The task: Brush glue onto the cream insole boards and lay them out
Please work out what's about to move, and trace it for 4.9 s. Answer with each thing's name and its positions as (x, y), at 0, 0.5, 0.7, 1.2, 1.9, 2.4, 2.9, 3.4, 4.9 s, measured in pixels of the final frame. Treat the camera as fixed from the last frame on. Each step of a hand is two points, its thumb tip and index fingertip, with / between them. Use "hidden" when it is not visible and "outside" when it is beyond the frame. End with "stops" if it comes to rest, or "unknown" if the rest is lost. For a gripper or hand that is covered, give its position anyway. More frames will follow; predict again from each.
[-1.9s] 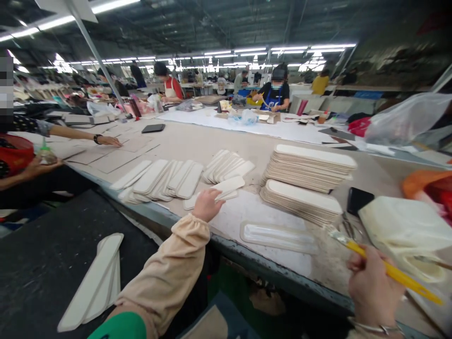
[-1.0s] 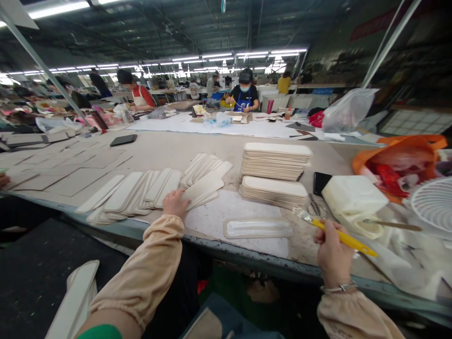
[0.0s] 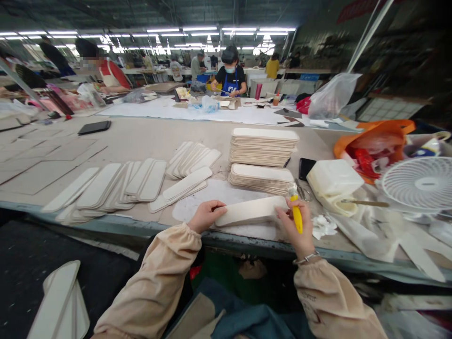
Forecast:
yellow-handled glue brush: (296, 210) (289, 209) (287, 209) (287, 210) (286, 210) (275, 215) stops
cream insole board: (251, 210) (248, 211) (248, 212) (247, 213) (246, 212) stops
left hand: (226, 209)/(226, 209) (210, 206)/(212, 208) (211, 211)/(214, 211) (213, 218)/(219, 218) (212, 218)/(218, 220) (213, 217)/(217, 219) (213, 217)/(217, 219) (214, 217)/(217, 219) (218, 219)/(217, 219)
right hand: (279, 210)/(290, 205) (274, 211)/(282, 206) (273, 211)/(282, 206) (273, 212)/(281, 207) (273, 213)/(280, 207) (267, 217)/(268, 212) (269, 216)/(271, 211) (270, 216)/(271, 210) (269, 218)/(268, 212)

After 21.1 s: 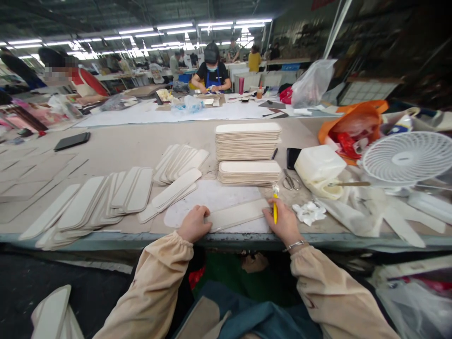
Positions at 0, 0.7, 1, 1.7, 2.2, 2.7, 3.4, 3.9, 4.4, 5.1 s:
yellow-handled glue brush: (275, 204) (286, 209) (296, 211) (304, 211) (316, 209) (311, 208) (310, 209) (309, 210) (312, 209) (306, 213)
cream insole board: (239, 214) (242, 214) (246, 214) (253, 220) (263, 222) (265, 232) (265, 234) (265, 235) (265, 235) (277, 251)
beige-edged insole backing piece: (239, 217) (242, 216) (246, 218) (254, 223) (263, 224) (265, 234) (265, 236) (265, 237) (266, 237) (276, 253)
left hand: (207, 222)/(209, 216) (211, 224)/(211, 212) (216, 226)/(213, 219) (224, 232)/(223, 220) (234, 240)/(230, 220) (248, 256)/(245, 238) (248, 255)/(246, 239) (249, 255)/(246, 240) (250, 257)/(248, 242) (280, 254)/(276, 246)
right hand: (267, 209)/(269, 202) (273, 210)/(279, 206) (279, 208)/(289, 205) (290, 210)/(300, 210) (300, 208)/(309, 207) (296, 208)/(306, 207) unknown

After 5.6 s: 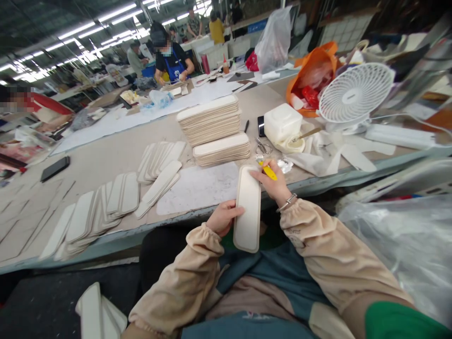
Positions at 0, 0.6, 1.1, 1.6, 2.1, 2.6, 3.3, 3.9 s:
cream insole board: (248, 208) (251, 205) (249, 205) (249, 205) (249, 202) (248, 203) (246, 212) (226, 206)
beige-edged insole backing piece: (248, 210) (251, 206) (249, 207) (249, 207) (249, 203) (248, 205) (246, 214) (227, 208)
left hand: (249, 209)/(249, 207) (249, 233)/(250, 222) (246, 236)/(250, 223) (245, 236)/(247, 223) (250, 238)/(247, 227) (249, 240)/(246, 227) (243, 221)/(245, 224) (221, 205)/(223, 204)

